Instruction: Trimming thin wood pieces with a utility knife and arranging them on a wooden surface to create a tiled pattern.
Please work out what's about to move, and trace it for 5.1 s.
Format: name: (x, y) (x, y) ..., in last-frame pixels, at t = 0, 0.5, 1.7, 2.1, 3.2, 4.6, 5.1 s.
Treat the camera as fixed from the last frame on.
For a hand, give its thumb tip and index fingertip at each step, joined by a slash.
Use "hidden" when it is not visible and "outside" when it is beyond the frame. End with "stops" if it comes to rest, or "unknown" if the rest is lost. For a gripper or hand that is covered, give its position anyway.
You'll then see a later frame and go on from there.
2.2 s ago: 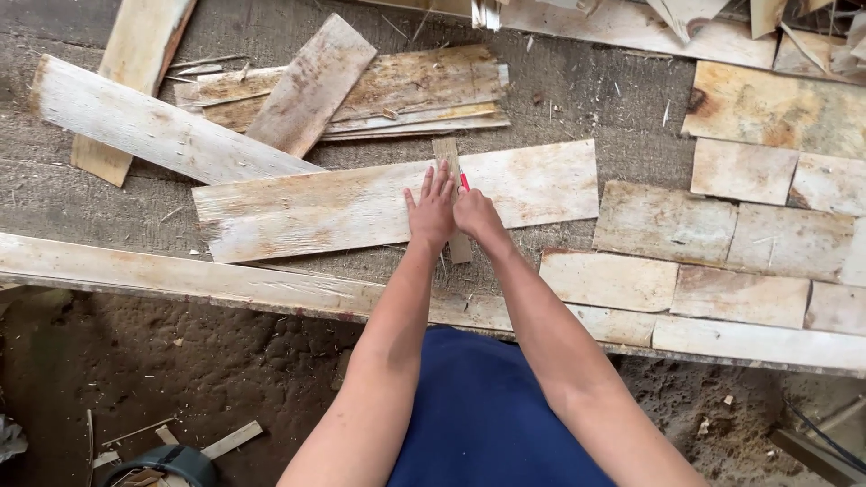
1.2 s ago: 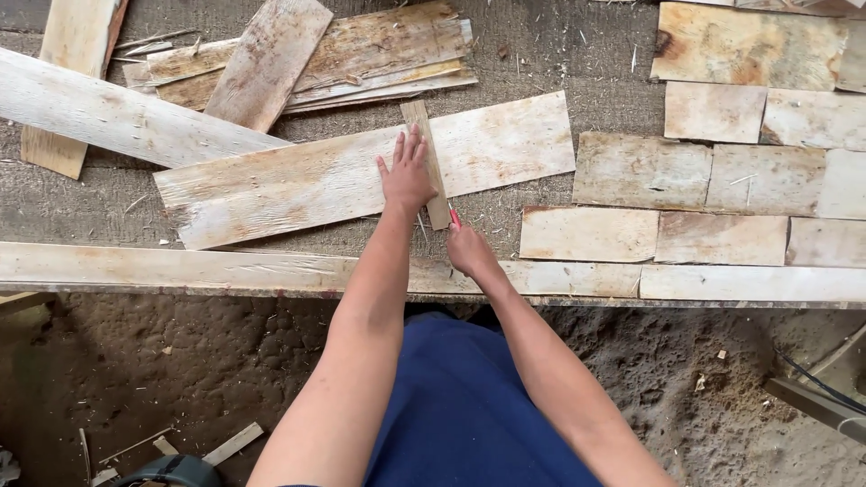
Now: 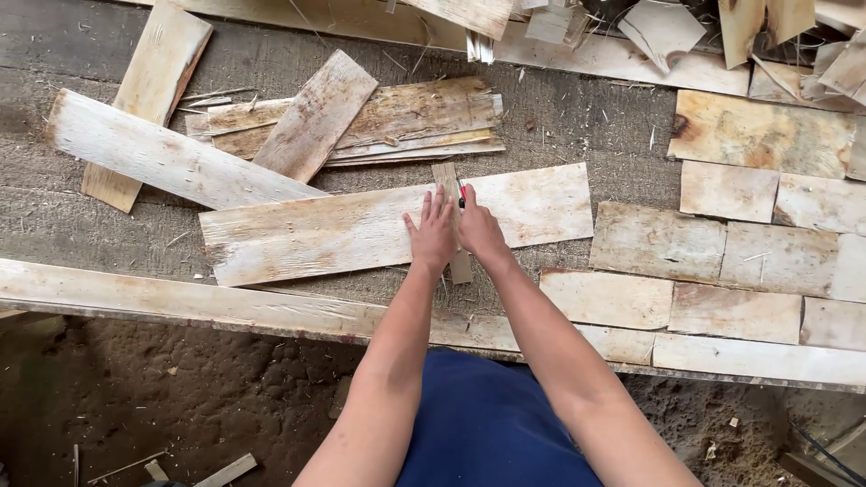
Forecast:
red utility knife: (463, 195) (462, 202) (477, 272) (480, 242) (463, 197) (483, 266) (472, 197)
right hand: (456, 212)/(461, 190) (460, 225)/(459, 205) (478, 300)/(477, 278) (477, 269)/(484, 255) (455, 212)/(467, 215) (468, 282)/(479, 293) (466, 212)/(476, 220)

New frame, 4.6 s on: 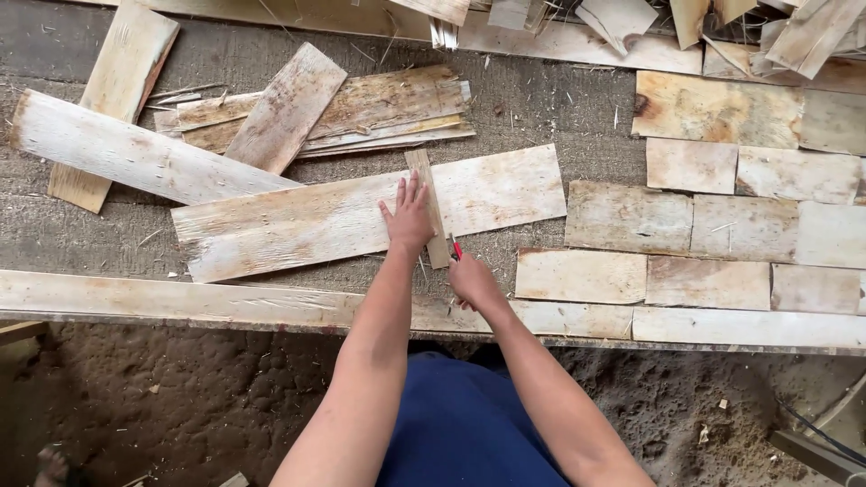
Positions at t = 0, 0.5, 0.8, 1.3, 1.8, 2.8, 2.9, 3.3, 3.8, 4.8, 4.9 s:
red utility knife: (456, 250) (443, 182) (437, 177) (438, 194) (449, 240) (449, 241) (449, 240) (467, 241) (631, 270) (589, 273) (589, 273)
narrow wooden guide strip: (429, 208) (429, 211) (430, 211) (428, 209) (428, 209) (431, 208) (431, 209) (433, 208) (647, 224) (659, 238) (659, 238)
left hand: (435, 235)/(424, 186) (435, 239)/(426, 191) (435, 238)/(427, 191) (435, 218)/(427, 189) (434, 235)/(424, 189) (439, 231)/(417, 193) (425, 218)/(409, 192) (414, 201)/(404, 179) (432, 180)/(422, 174) (445, 169)/(436, 179) (449, 169)/(439, 180)
right hand: (442, 266)/(454, 278) (437, 200)/(448, 208) (423, 199)/(437, 207) (430, 212)/(442, 220) (434, 258)/(447, 266) (434, 267)/(452, 255) (435, 267)/(452, 255) (442, 257)/(453, 249) (608, 259)/(611, 264) (564, 212)/(575, 202) (550, 200)/(565, 188)

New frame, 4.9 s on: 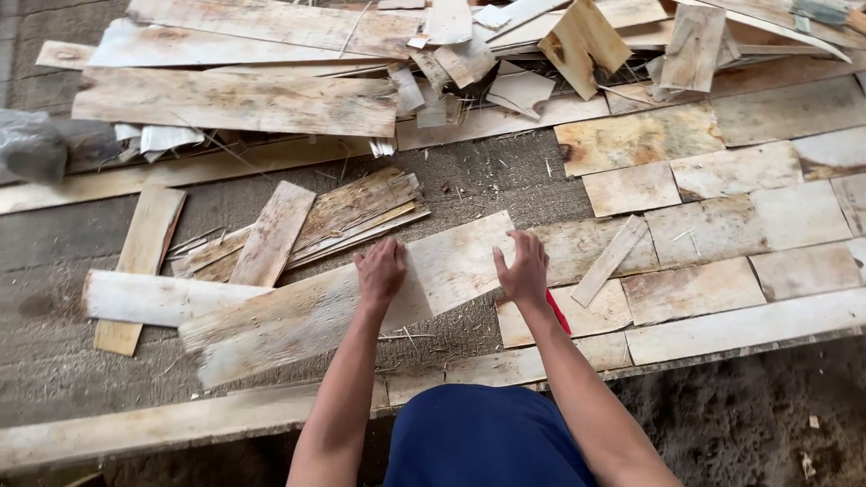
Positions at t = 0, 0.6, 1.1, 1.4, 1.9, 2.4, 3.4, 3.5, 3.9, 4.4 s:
long pale veneer plank: (352, 300) (358, 310) (331, 315) (323, 316) (382, 282) (384, 287) (322, 314) stops
short pale veneer rectangle: hidden hidden hidden hidden hidden hidden (488, 234) (494, 228) (479, 238) (426, 259)
left hand: (402, 245)/(399, 257) (388, 244)/(390, 258) (378, 237)/(381, 254) (378, 237)/(380, 252) (397, 218)/(394, 224) (415, 281)/(417, 255) (434, 292)/(418, 261) (430, 280)/(416, 264) (408, 243)/(412, 238) (396, 220)/(396, 214)
right hand: (496, 250)/(507, 236) (478, 250)/(491, 252) (456, 264)/(458, 282) (442, 275)/(438, 296) (525, 235)/(533, 240) (540, 236)/(545, 231) (532, 222)/(540, 214) (540, 217)/(547, 209) (540, 234)/(547, 231) (538, 289)/(546, 280)

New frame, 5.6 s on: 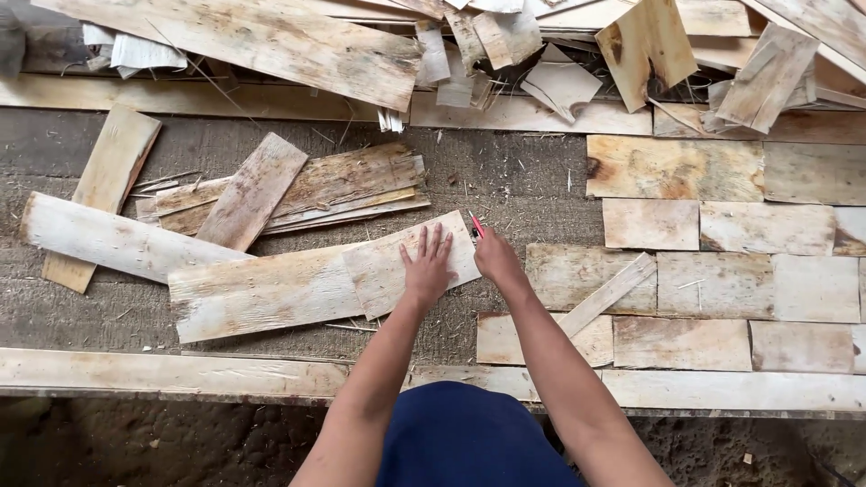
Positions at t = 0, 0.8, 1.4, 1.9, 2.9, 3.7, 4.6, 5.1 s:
red utility knife: (478, 227) (494, 285) (526, 275) (535, 277) (662, 340) (633, 344) (636, 333) (636, 330)
narrow wooden guide strip: (606, 295) (606, 295) (606, 295) (606, 295) (662, 324) (692, 337) stops
short pale veneer rectangle: (411, 264) (414, 264) (414, 267) (457, 283) (461, 213) stops
left hand: (457, 277)/(451, 236) (455, 273)/(452, 235) (442, 235)/(441, 229) (445, 235)/(443, 231) (436, 235)/(425, 234) (465, 331)/(460, 320) (474, 350)/(472, 330) (475, 350)/(473, 330)
right hand: (477, 242)/(482, 243) (499, 303)/(501, 303) (514, 280)/(517, 278) (512, 277)/(518, 282) (612, 330)/(629, 344) (614, 345)/(610, 355) (616, 347)/(617, 346) (617, 346)/(617, 344)

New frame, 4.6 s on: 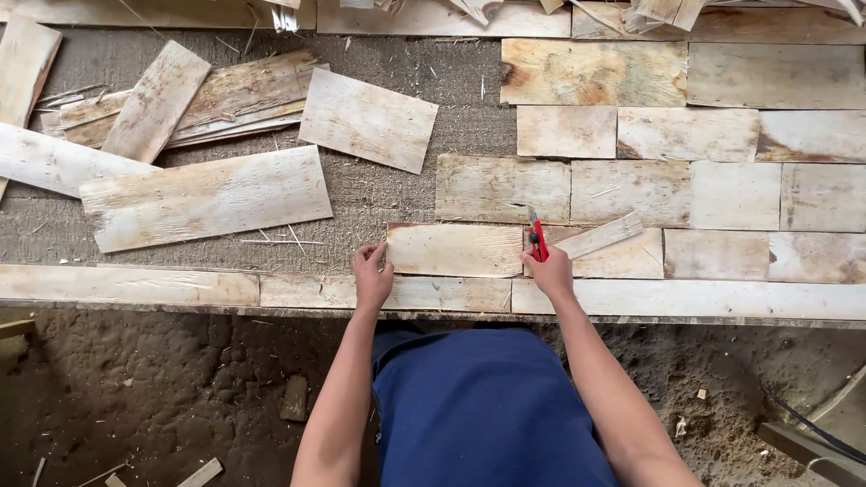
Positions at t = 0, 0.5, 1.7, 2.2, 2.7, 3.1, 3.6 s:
red utility knife: (537, 238) (538, 236) (590, 188) (586, 188) (559, 210) (539, 227) (538, 229)
left hand: (389, 265)/(387, 246) (390, 266)/(389, 246) (436, 224)/(434, 204) (435, 224)/(433, 205) (398, 232)/(394, 216) (383, 252)/(376, 235) (385, 256)/(382, 240)
right hand: (523, 256)/(525, 255) (523, 255)/(525, 254) (572, 206)/(576, 205) (567, 207)/(570, 204) (541, 234)/(548, 235) (523, 250)/(531, 250) (522, 251)/(528, 249)

